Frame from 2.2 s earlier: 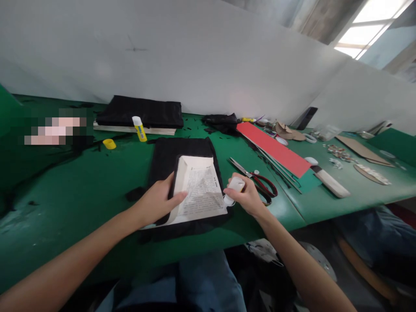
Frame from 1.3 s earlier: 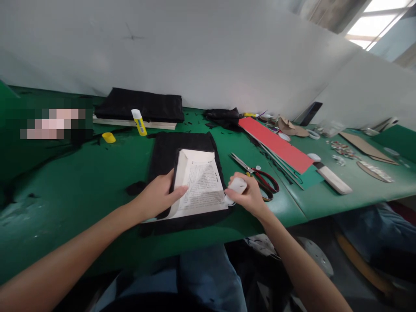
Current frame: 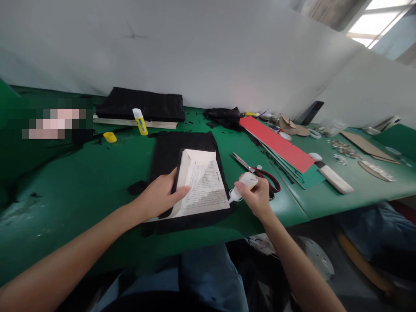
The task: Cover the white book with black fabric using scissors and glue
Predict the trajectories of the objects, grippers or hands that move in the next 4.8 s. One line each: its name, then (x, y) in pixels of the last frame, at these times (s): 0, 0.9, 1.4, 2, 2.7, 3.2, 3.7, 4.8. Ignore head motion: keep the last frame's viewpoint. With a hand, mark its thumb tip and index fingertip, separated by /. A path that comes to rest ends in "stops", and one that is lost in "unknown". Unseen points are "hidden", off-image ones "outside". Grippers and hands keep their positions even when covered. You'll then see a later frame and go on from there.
small white glue bottle with nozzle: (244, 185) (239, 185) (243, 185) (238, 186) (237, 187) (238, 186) (239, 188) (255, 192)
right hand: (232, 182)/(243, 193) (227, 185)/(235, 194) (231, 184)/(238, 193) (227, 184)/(239, 194) (227, 187)/(241, 196) (227, 186)/(241, 196) (231, 186)/(243, 195) (254, 196)/(248, 185)

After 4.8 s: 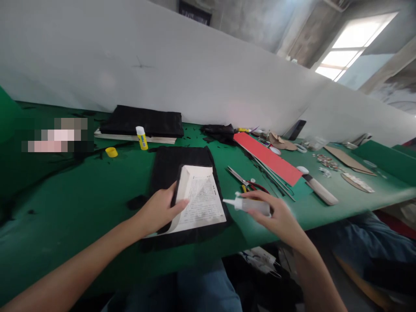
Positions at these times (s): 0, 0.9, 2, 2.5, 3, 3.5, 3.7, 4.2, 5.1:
left hand: (188, 198)/(187, 185) (188, 200)/(188, 186) (180, 191)/(178, 175) (176, 188)/(174, 174) (181, 193)/(176, 182) (184, 195)/(178, 187) (186, 197)/(178, 181) (197, 220)/(197, 219) (188, 219)/(203, 220)
right hand: (249, 209)/(244, 199) (246, 204)/(257, 188) (189, 243)/(187, 235) (180, 226)/(183, 228) (178, 222)/(183, 220) (228, 221)/(226, 214) (225, 219)/(224, 220) (225, 214)/(222, 220) (257, 179)/(254, 178)

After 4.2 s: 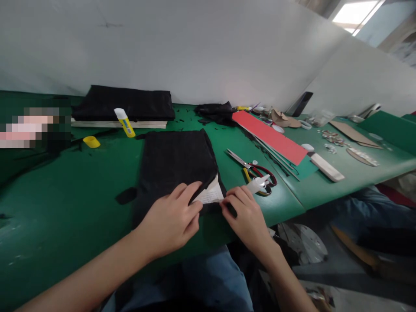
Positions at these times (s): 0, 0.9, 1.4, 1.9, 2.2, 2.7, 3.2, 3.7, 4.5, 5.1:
small whitish cap: (255, 163) (255, 163) (256, 159) (220, 210) hidden hidden hidden hidden hidden (236, 197)
left hand: (194, 210)/(195, 208) (185, 209)/(202, 208) (187, 209)/(202, 208) (189, 210)/(202, 208) stops
right hand: (225, 200)/(222, 207) (259, 161)/(256, 160) (256, 159)/(254, 158) (227, 215)/(219, 214) (226, 207)/(221, 209) (223, 209)/(217, 211) (233, 202)/(230, 205) (229, 207)/(226, 208) (224, 207)/(220, 211) (239, 199)/(233, 200)

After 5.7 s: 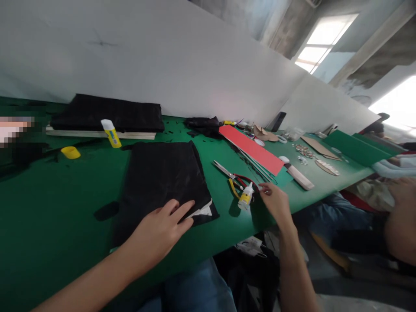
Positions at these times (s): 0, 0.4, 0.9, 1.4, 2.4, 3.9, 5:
small white glue bottle with nozzle: (246, 198) (246, 198) (246, 198) (247, 201) (223, 204) (219, 205) (218, 208)
right hand: (264, 190)/(260, 185) (266, 192)/(260, 187) (264, 198)/(252, 189) (253, 205)/(245, 195) (219, 207)/(219, 197) (216, 208)/(215, 203) (217, 210)/(216, 205)

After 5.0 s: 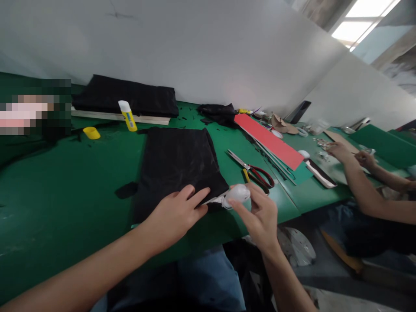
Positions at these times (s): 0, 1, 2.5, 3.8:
small white glue bottle with nozzle: (236, 196) (237, 197) (284, 211) (246, 180)
right hand: (234, 198)/(234, 193) (235, 200)/(236, 193) (275, 212)/(290, 211) (253, 191)/(273, 172)

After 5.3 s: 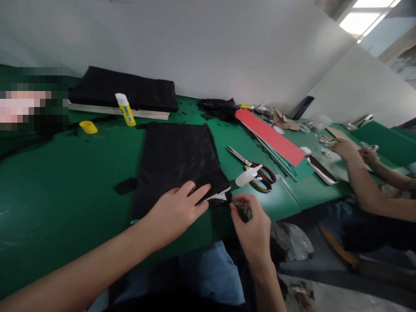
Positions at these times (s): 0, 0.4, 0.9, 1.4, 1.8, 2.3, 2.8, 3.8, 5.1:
right hand: (234, 204)/(234, 201) (235, 201)/(236, 198) (233, 199)/(235, 188) (231, 199)/(233, 188) (231, 199)/(230, 191) (234, 199)/(234, 187) (235, 199)/(234, 202) stops

